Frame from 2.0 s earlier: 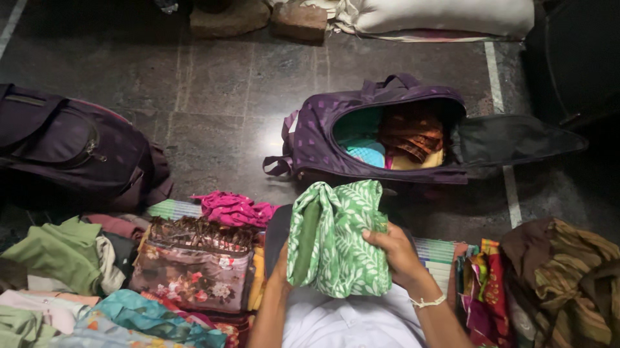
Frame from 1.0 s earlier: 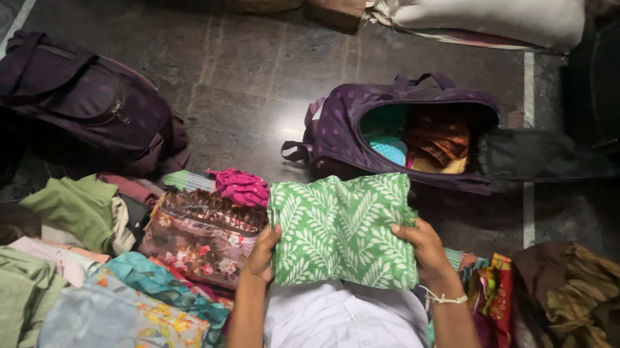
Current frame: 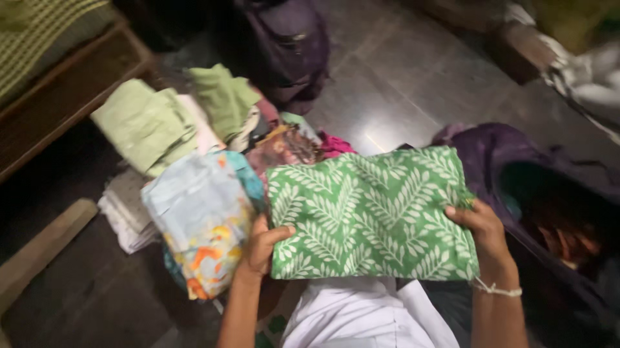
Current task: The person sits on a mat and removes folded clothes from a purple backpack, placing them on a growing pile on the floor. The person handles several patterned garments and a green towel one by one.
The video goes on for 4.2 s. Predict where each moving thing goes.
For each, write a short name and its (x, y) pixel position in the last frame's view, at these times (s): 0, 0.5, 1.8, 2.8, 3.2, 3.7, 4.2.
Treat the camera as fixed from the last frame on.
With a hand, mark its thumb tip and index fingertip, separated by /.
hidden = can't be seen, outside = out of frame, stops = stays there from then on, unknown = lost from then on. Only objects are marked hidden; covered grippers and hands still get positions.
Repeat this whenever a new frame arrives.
green leaf-print cloth: (370, 217) (267, 188) (193, 218) (173, 201) (186, 207) stops
left hand: (291, 231)/(295, 205) (225, 251)/(221, 227) (237, 266)/(241, 259) (211, 217)/(209, 211) (205, 164)/(187, 143) (205, 165)/(190, 147) (201, 166)/(181, 142)
right hand: (449, 209)/(438, 199) (312, 128)/(305, 100) (151, 160)/(120, 144) (194, 259)/(181, 223) (198, 268)/(193, 228) (200, 267)/(194, 227) (209, 278)/(203, 235)

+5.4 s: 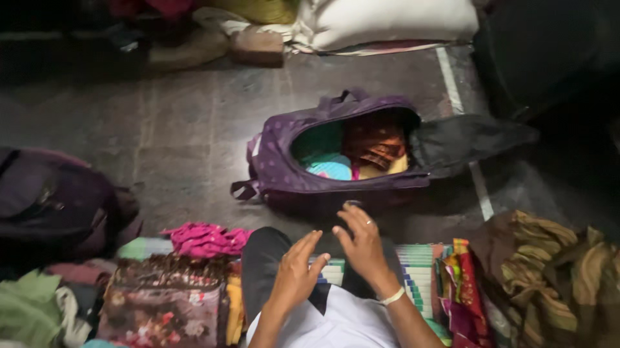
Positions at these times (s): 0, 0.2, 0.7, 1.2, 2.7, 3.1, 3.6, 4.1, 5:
red-orange and brown patterned cloth: (374, 142) (374, 142) (374, 142) (374, 142) (367, 151) (368, 148) (375, 143) (387, 137) (389, 150)
left hand: (325, 256)/(317, 232) (343, 228)/(336, 205) (351, 214)/(348, 183) (348, 215)/(346, 182) (365, 195)/(360, 179) (369, 195)/(364, 178) (370, 200)/(365, 179) (370, 186)/(352, 157) (336, 187)/(358, 193)
right hand: (336, 229)/(341, 214) (359, 205)/(369, 183) (361, 204)/(367, 182) (376, 191)/(370, 178) (378, 142)/(388, 149) (379, 143)/(384, 148) (385, 134)/(388, 131) (403, 127)/(401, 123) (463, 123)/(438, 108)

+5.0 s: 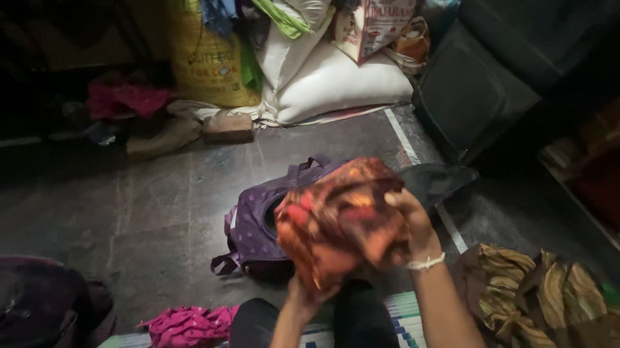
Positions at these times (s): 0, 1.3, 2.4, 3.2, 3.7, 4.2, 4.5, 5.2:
red-orange and brown patterned cloth: (341, 222) (344, 261) (324, 265) (270, 295) (266, 303) (287, 324) (292, 312) (288, 294)
left hand: (300, 261)/(323, 263) (285, 275)/(283, 247) (303, 279)/(292, 230) (272, 294)/(254, 260) (275, 296)/(247, 269) (235, 316)/(218, 293) (253, 342)/(236, 303) (275, 318)/(262, 294)
right hand: (392, 201)/(371, 187) (384, 244)/(378, 236) (361, 255)/(356, 246) outside/(301, 269) (289, 307)/(294, 279) (311, 309)/(302, 284) (314, 288)/(301, 287) (305, 259)/(297, 266)

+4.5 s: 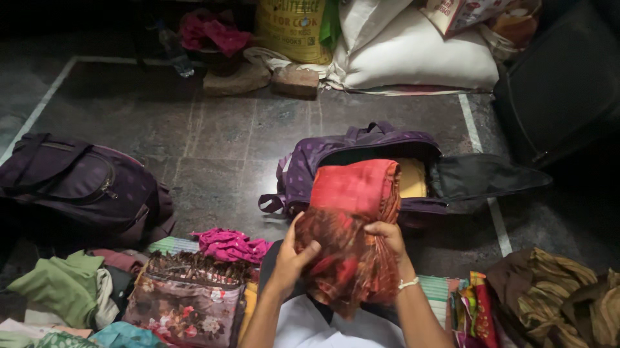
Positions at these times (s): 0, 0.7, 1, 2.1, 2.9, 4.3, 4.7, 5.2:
red-orange and brown patterned cloth: (351, 235) (346, 224) (346, 226) (344, 226) (341, 213) (177, 282) outside outside
left hand: (317, 244)/(303, 214) (329, 241)/(319, 220) (333, 245)/(305, 212) (316, 234)/(314, 222) (345, 236)/(351, 213) (161, 297)/(140, 260) outside outside
right hand: (371, 224)/(358, 221) (368, 197)/(358, 202) (377, 208)/(356, 212) (365, 236)/(363, 224) (361, 220)/(355, 211) (259, 261)/(255, 261) (181, 342)/(176, 346) outside

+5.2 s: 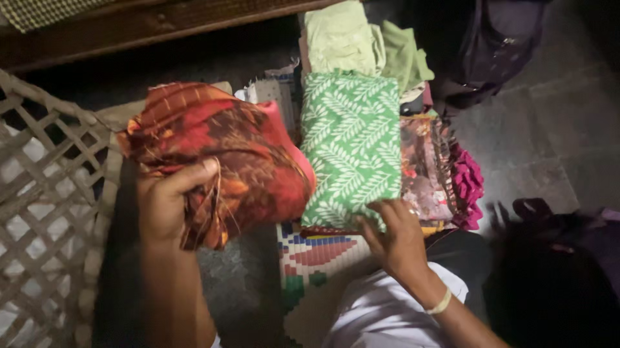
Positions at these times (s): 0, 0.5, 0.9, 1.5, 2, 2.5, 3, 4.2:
red-orange and brown patterned cloth: (223, 159) (204, 118) (237, 158) (265, 191) (260, 194) (260, 194) hidden hidden
purple bag with black-lined flap: (567, 271) (567, 271) (567, 271) (567, 271) (567, 271) (567, 271) (567, 271) outside
left hand: (207, 165)/(196, 133) (199, 110)/(177, 94) (232, 161)/(228, 153) (255, 212)/(272, 205) (242, 175)/(224, 177) (388, 177)/(389, 174) (521, 283)/(524, 277) outside
right hand: (364, 225)/(372, 210) (350, 220)/(357, 197) (358, 221)/(359, 197) (356, 221)/(355, 200) (359, 223)/(363, 199) (397, 219)/(413, 198) (512, 281)/(522, 275) outside

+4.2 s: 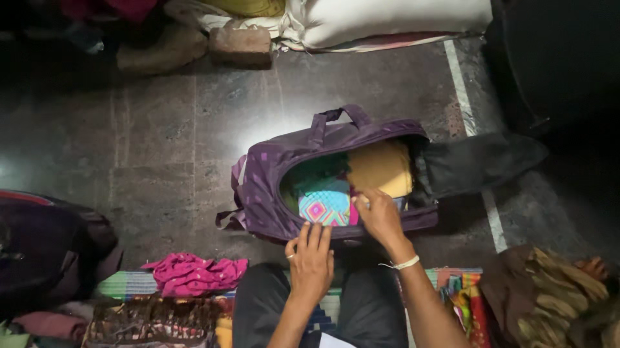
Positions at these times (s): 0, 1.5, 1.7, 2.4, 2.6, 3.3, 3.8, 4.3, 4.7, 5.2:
right hand: (355, 199)/(358, 190) (343, 216)/(340, 200) (325, 217)/(325, 196) (322, 228)/(308, 198) (320, 229)/(307, 198) (317, 225)/(305, 200) (311, 223)/(311, 196) (312, 224)/(308, 202) (314, 217)/(314, 197) (320, 216)/(313, 194)

